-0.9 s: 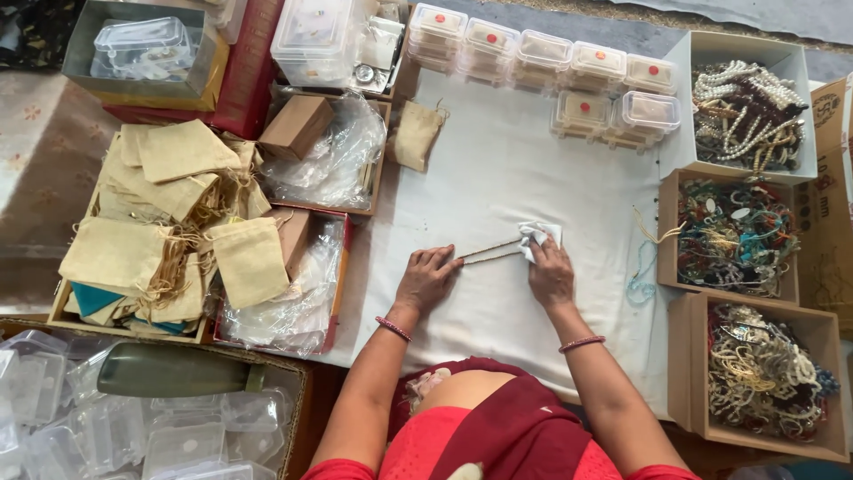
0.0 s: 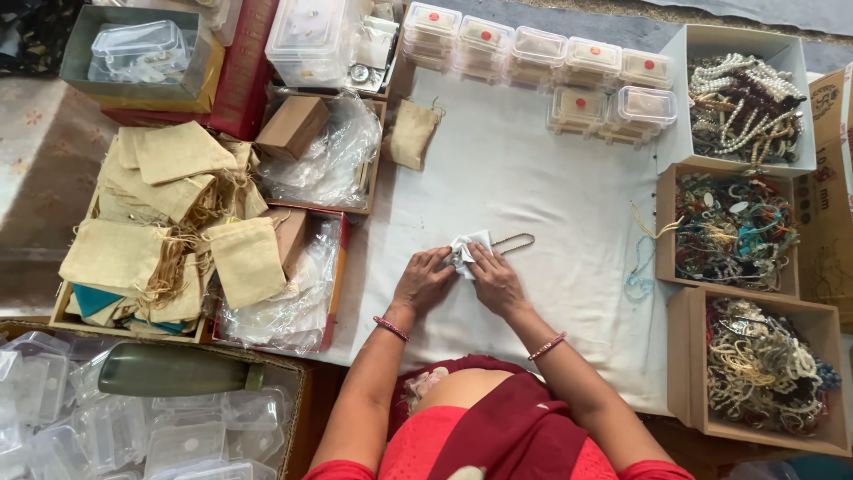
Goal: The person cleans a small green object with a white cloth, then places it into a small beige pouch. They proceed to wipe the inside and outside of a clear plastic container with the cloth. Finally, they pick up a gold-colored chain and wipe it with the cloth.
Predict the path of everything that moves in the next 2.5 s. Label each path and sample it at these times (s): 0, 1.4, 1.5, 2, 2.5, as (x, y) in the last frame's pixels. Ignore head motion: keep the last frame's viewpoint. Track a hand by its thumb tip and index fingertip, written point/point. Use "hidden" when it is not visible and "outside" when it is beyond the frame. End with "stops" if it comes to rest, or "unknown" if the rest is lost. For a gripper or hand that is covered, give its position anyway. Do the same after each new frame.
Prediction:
white cloth: (469, 252) (478, 252) (498, 245) (465, 256) (516, 242)
right hand: (482, 266)/(473, 247) (491, 268)/(478, 250) (504, 258)/(496, 240) (474, 275)/(465, 259) (524, 262)/(513, 240)

